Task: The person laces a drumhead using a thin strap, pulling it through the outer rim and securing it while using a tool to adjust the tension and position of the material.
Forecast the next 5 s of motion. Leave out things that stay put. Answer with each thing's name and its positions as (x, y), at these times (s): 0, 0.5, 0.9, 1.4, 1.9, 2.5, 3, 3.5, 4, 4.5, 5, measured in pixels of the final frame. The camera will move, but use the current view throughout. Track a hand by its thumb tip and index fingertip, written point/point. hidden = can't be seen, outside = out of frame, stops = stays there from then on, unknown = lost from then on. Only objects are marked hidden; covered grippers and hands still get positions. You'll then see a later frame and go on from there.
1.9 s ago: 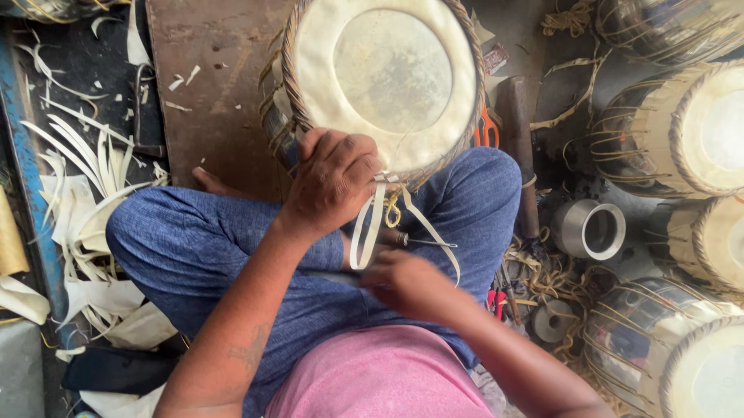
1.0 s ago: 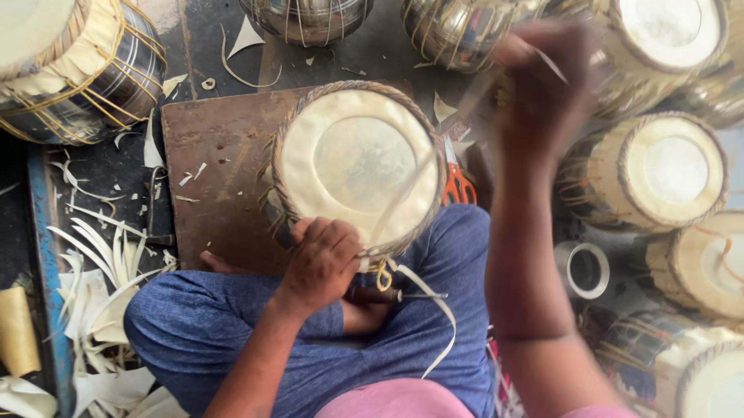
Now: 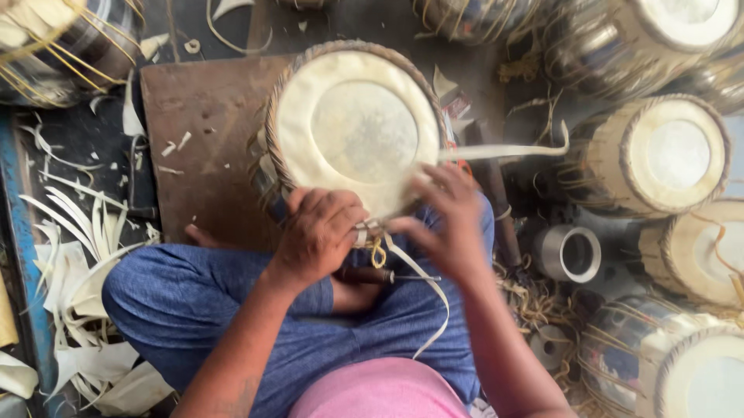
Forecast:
tabla drum with cream head and braided rim: (356, 132) (356, 132) (358, 143) (355, 134) (353, 130) (349, 147) (349, 147) (347, 143) (347, 139) (347, 131) (346, 133)
wooden-handled awl: (372, 275) (372, 275) (372, 275) (372, 275) (349, 285) (636, 267) (612, 233) (576, 183) (478, 148) (426, 124) (367, 123)
thin white lacing strap: (494, 152) (414, 270) (495, 186) (440, 253) (407, 261) (348, 122) (402, 99) stops
left hand: (357, 233)/(365, 218) (358, 229)/(357, 224) (373, 238)/(364, 227) (374, 231)/(362, 225) (368, 231)/(362, 209) (342, 95)/(328, 89) (290, 151)/(276, 139) (372, 206)/(363, 197) (356, 218)/(352, 200) (348, 210)/(352, 191) (354, 196)/(348, 180)
right hand: (398, 227)/(417, 189) (365, 213)/(366, 208) (401, 181)/(392, 184) (397, 175)/(393, 176) (363, 292)/(359, 275) (615, 265)/(655, 257) (647, 248)/(677, 234) (661, 149)/(642, 120) (546, 119)/(508, 103) (442, 110)/(431, 113) (364, 97)/(363, 126)

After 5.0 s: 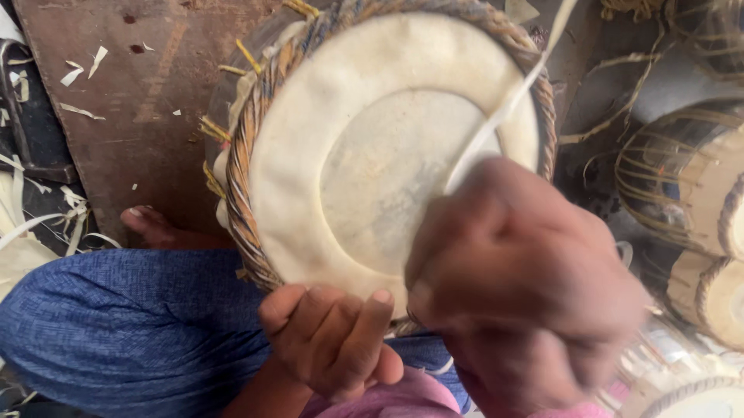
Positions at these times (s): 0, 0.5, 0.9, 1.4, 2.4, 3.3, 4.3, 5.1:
tabla drum with cream head and braided rim: (378, 163) (367, 162) (390, 169) (402, 164) stops
wooden-handled awl: (465, 313) (452, 416) (474, 341) stops
thin white lacing strap: (442, 368) (442, 368) (442, 368) (391, 357) outside (341, 381) (331, 371) (352, 386)
left hand: (394, 361)/(380, 294) (382, 366)/(372, 327) (411, 356)/(395, 305) (411, 378)/(392, 348) (411, 386)/(431, 334) (356, 300)/(358, 292) (357, 292)/(361, 281) (373, 305)/(367, 288)
right hand: (502, 350)/(458, 332) (475, 334)/(453, 347) (408, 353)/(420, 324) (388, 409)/(389, 401) (429, 383)/(428, 376) outside outside (395, 318)/(404, 310)

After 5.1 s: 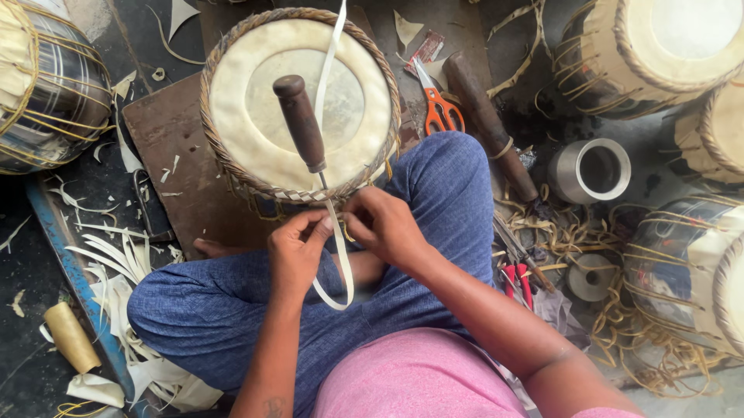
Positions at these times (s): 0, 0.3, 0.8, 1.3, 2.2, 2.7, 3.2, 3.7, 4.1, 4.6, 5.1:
wooden-handled awl: (301, 128) (301, 128) (313, 122) (317, 95) (368, 236) (354, 243) (354, 243) (354, 243) (354, 243) (354, 243) (372, 248)
thin white lacing strap: (342, 296) (347, 284) (359, 262) (365, 260) (368, 251) (357, 251) (459, 61) (412, 26) (376, 188) (399, 136) (344, 80)
left hand: (332, 218)/(328, 211) (335, 213)/(330, 206) (333, 209)/(308, 196) (364, 215)/(355, 188) (343, 204)/(328, 184) (339, 204)/(329, 191) (339, 208)/(337, 189) (348, 213)/(341, 195) (344, 204)/(335, 201) (347, 198)/(342, 199) (345, 209)/(346, 201)
right hand: (346, 218)/(352, 212) (351, 156)/(365, 137) (295, 94)/(289, 85) (296, 67)/(302, 37) (406, 225)/(399, 222) (369, 162)/(361, 162) (377, 175)/(361, 149) (373, 150)/(369, 152) (358, 254)/(329, 181) (344, 181)/(346, 181) (398, 239)/(399, 233)

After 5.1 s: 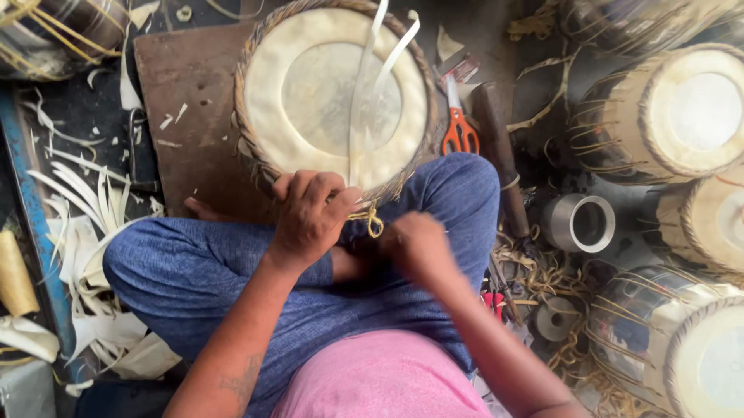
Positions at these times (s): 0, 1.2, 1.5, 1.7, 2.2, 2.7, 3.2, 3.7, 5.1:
tabla drum with cream head and braided rim: (335, 102) (325, 104) (327, 101) (328, 99) (323, 97) (328, 106) (323, 108) (319, 103) (313, 103)
wooden-handled awl: (370, 246) (493, 141) (452, 119) (444, 112) (461, 206) (452, 209) (446, 201) (461, 196) (436, 255)
left hand: (354, 202)/(359, 195) (371, 211)/(369, 193) (370, 206)/(370, 190) (365, 205)/(371, 188) (368, 200)/(367, 184) (355, 206)/(360, 190) (354, 208)/(362, 196) (357, 209)/(358, 199) (351, 202)/(348, 202)
right hand: (390, 241)/(393, 236) (561, 147)/(567, 110) (495, 120)/(514, 96) (477, 112)/(501, 91) (457, 227)/(532, 221) (457, 230)/(495, 202) (487, 243)/(438, 199) (497, 232)/(454, 203) (433, 274)/(432, 231)

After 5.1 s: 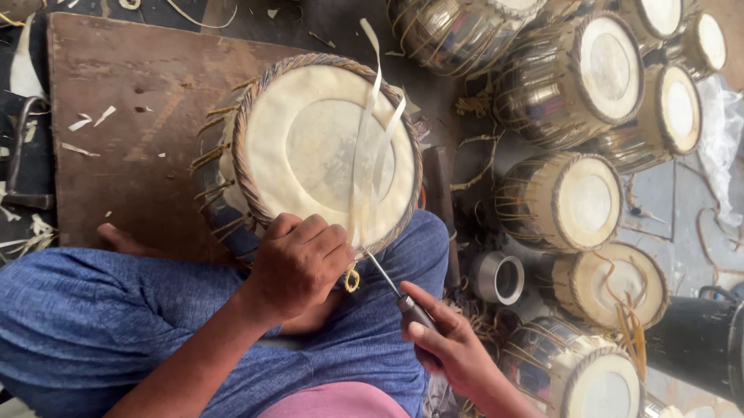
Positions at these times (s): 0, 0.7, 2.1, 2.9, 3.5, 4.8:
tabla drum with cream head and braided rim: (320, 157) (322, 160) (361, 185) (361, 185) (360, 174) (341, 173)
wooden-handled awl: (413, 311) (373, 322) (409, 355) (409, 355) (407, 343) (382, 320)
thin white lacing strap: (367, 116) (368, 116) (447, 189) (402, 191) (362, 144) (361, 173)
left hand: (347, 260)/(343, 259) (364, 219)/(353, 224) (452, 312)/(444, 287) (431, 280)/(414, 290) (358, 244)/(343, 246) (365, 252)/(350, 253)
right hand: (407, 329)/(406, 284) (372, 327)/(366, 284) (430, 297)/(419, 293) (425, 286)/(421, 292) (387, 337)/(394, 272) (355, 325)/(361, 280)

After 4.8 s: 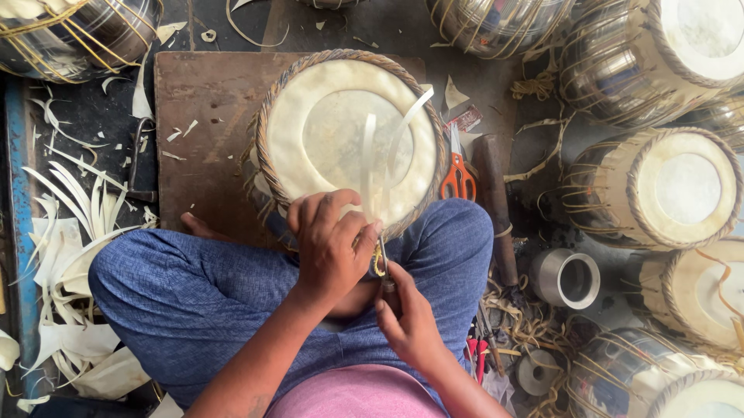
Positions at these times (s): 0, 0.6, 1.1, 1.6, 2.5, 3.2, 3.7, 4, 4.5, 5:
tabla drum with cream head and braided rim: (349, 145) (353, 136) (352, 143) (359, 135) (363, 157) (358, 145) (356, 139) (355, 141) (349, 133) (351, 128)
wooden-handled awl: (388, 288) (391, 322) (360, 301) (360, 301) (360, 301) (358, 301) (485, 276) (546, 245) (432, 153) (426, 149)
thin white lacing strap: (369, 145) (380, 161) (397, 242) (499, 316) (414, 309) (398, 295) stops
left hand: (378, 224)/(364, 225) (378, 233)/(375, 227) (374, 242)/(375, 233) (369, 236)/(369, 224) (376, 256)/(367, 240) (375, 250)/(370, 235) (373, 248)/(372, 232) (376, 252)/(375, 232) (379, 244)/(373, 231) (381, 237)/(375, 225)
right hand: (379, 303)/(385, 259) (398, 325)/(392, 315) (440, 259)/(424, 262) (608, 348)/(595, 373) (404, 274)/(397, 287) (372, 300)/(361, 283) (512, 305)/(509, 267) (590, 271)/(589, 241) (509, 183)/(544, 171) (502, 184)/(532, 177)

